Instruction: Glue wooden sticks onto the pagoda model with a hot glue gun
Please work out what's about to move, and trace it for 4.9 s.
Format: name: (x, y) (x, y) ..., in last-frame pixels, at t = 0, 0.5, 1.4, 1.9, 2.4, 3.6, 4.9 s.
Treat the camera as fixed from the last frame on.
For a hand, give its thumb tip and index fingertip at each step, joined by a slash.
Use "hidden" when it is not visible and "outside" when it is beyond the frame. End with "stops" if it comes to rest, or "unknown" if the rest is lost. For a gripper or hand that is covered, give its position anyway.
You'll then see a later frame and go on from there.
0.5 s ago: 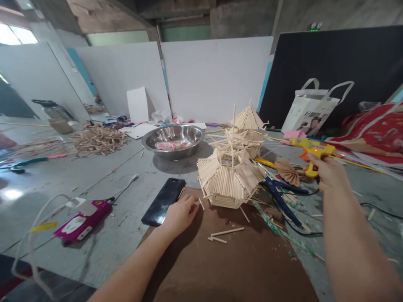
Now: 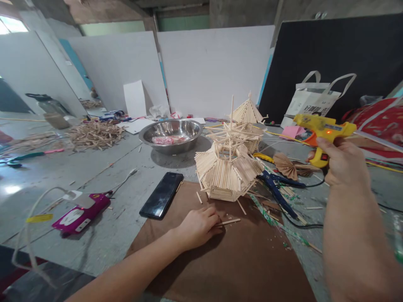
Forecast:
yellow hot glue gun: (326, 130) (327, 127) (329, 125) (326, 127) (280, 144) (267, 144) (291, 146)
wooden stick pagoda model with open roof frame: (227, 170) (227, 170) (227, 170) (227, 170) (227, 170) (210, 163) (214, 163)
thin wooden stick: (227, 223) hidden hidden hidden hidden hidden (223, 148)
left hand: (220, 229)/(217, 226) (239, 215)/(243, 204) (242, 208)/(240, 209) (241, 216)/(240, 214) (242, 211)/(240, 213) (211, 196)/(208, 202) (216, 156)/(213, 166)
right hand: (315, 140)/(320, 137) (316, 138)/(320, 132) (318, 136)/(321, 133) (315, 137)/(320, 136) (278, 144)/(274, 147) (262, 154)/(258, 147) (287, 153)/(280, 161)

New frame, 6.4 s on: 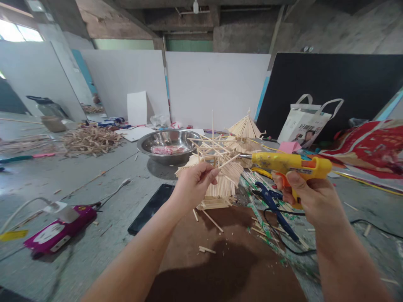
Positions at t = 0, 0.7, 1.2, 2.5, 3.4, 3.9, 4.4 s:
yellow hot glue gun: (293, 167) (293, 165) (291, 167) (287, 169) (231, 140) (225, 141) (225, 141)
thin wooden stick: (225, 164) (226, 165) (225, 163) (216, 157) (190, 131) stops
left hand: (218, 172)/(215, 183) (218, 173)/(215, 181) (216, 171)/(215, 179) (210, 167)/(210, 174) (185, 141)/(187, 147) stops
right hand: (288, 174)/(282, 184) (286, 174)/(283, 185) (284, 176)/(282, 186) (281, 175)/(277, 187) (230, 143)/(235, 161) (224, 144)/(231, 159) (223, 145)/(231, 158)

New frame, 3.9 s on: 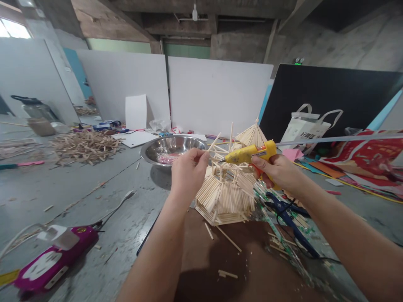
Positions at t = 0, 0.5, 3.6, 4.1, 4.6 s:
yellow hot glue gun: (254, 155) (251, 155) hidden (299, 194) (299, 194)
thin wooden stick: (213, 144) (214, 145) (217, 151) (219, 154) (220, 156)
left hand: (208, 155)/(208, 160) (207, 156)/(206, 161) (210, 160)/(207, 169) (212, 163)/(208, 174) (212, 163)/(208, 173)

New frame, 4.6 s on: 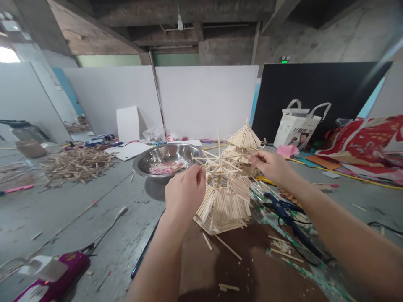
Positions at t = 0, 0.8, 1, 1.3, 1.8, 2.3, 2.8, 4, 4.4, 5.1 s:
right hand: (249, 157)/(252, 164) (216, 153)/(220, 156) (216, 157)/(220, 159) (217, 158)/(220, 161) (218, 157)/(219, 159) (218, 157)/(219, 159) (217, 156)/(219, 159) (223, 155)/(223, 157) stops

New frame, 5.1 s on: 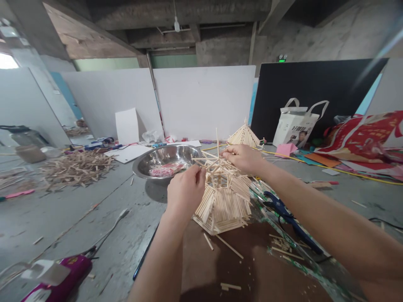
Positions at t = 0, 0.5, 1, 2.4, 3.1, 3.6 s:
right hand: (224, 154)/(220, 158) (221, 161)/(220, 160) stops

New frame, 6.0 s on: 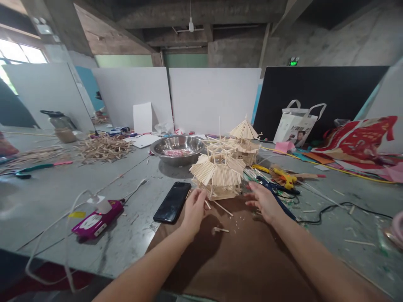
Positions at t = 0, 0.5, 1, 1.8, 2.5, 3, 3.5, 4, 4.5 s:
wooden stick pagoda model with open roof frame: (219, 171) (219, 172) (231, 171) (237, 176) stops
left hand: (207, 191)/(207, 198) (205, 176)/(206, 181) (213, 185)/(213, 182) (219, 195)/(217, 189) (212, 185)/(218, 193) (216, 188)/(218, 192) (215, 187)/(218, 189) (218, 190)/(220, 188) (225, 195)/(222, 186)
right hand: (249, 184)/(248, 185) (240, 173)/(237, 175) (251, 187)/(255, 184) (259, 198)/(260, 189) (258, 199)/(256, 193) (258, 200)/(257, 195) (257, 202)/(255, 199) (257, 200)/(255, 196) (257, 199)/(255, 194)

